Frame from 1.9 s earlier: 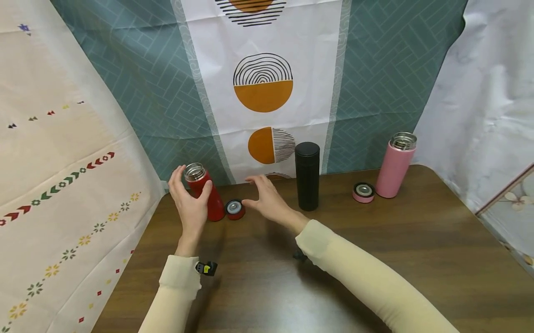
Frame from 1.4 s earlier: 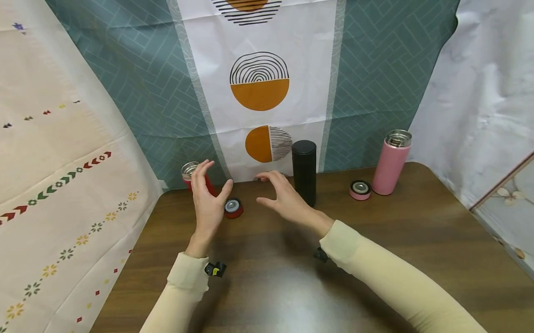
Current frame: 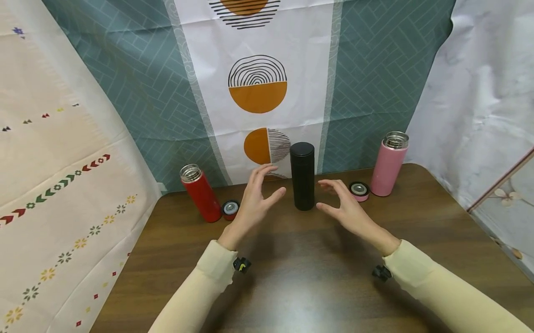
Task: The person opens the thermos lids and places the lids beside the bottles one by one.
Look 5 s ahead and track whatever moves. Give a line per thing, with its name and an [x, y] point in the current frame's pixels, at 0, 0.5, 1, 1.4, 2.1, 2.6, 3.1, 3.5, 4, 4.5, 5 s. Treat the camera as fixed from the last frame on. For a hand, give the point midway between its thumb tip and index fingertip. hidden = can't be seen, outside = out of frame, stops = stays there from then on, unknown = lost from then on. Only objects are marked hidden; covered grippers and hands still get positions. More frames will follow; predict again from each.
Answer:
black thermos bottle: [304, 183] [304, 183] [304, 183] [304, 183] [304, 183] [304, 183] [302, 180] [302, 181] [302, 186] [297, 201] [294, 211]
black thermos lid: [302, 151] [302, 151] [302, 151] [302, 151] [302, 151] [302, 151] [302, 151] [302, 151] [302, 154] [295, 168] [291, 180]
left hand: [279, 178] [283, 173] [284, 170] [284, 165] [284, 151] [285, 150] [288, 151] [288, 152] [287, 150] [288, 166] [287, 177]
right hand: [316, 194] [316, 190] [316, 188] [316, 184] [309, 176] [305, 175] [300, 177] [298, 178] [298, 182] [293, 196] [288, 209]

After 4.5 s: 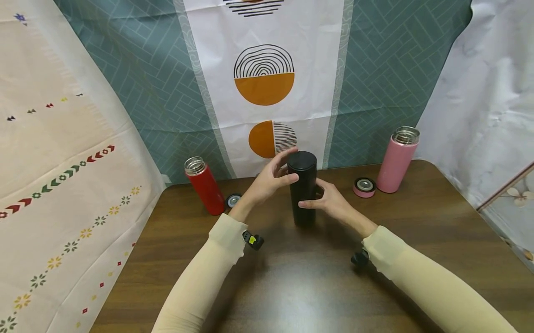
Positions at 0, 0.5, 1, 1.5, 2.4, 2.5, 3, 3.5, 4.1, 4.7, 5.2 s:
black thermos bottle: [304, 197] [300, 208] [298, 217] [298, 219] stops
black thermos lid: [302, 164] [298, 176] [295, 185] stops
left hand: [294, 161] [293, 172] [294, 181] [298, 185] stops
right hand: [298, 191] [293, 204] [291, 213] stops

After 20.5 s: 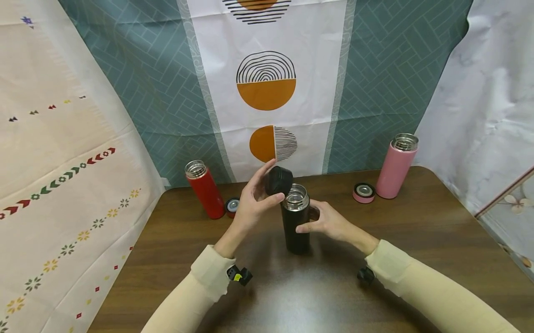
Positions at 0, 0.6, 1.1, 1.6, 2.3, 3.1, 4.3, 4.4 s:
black thermos bottle: [296, 223] [296, 223] [296, 222] [307, 214] [337, 205] [380, 195] [419, 193] [420, 193]
black thermos lid: [279, 181] [264, 186] [268, 191] [278, 195] [305, 200] [338, 202] [377, 212] [378, 213]
left hand: [277, 177] [261, 182] [261, 188] [270, 194] [300, 199] [338, 202] [378, 213] [379, 214]
right hand: [290, 218] [291, 219] [291, 217] [304, 208] [335, 198] [382, 186] [422, 187] [423, 186]

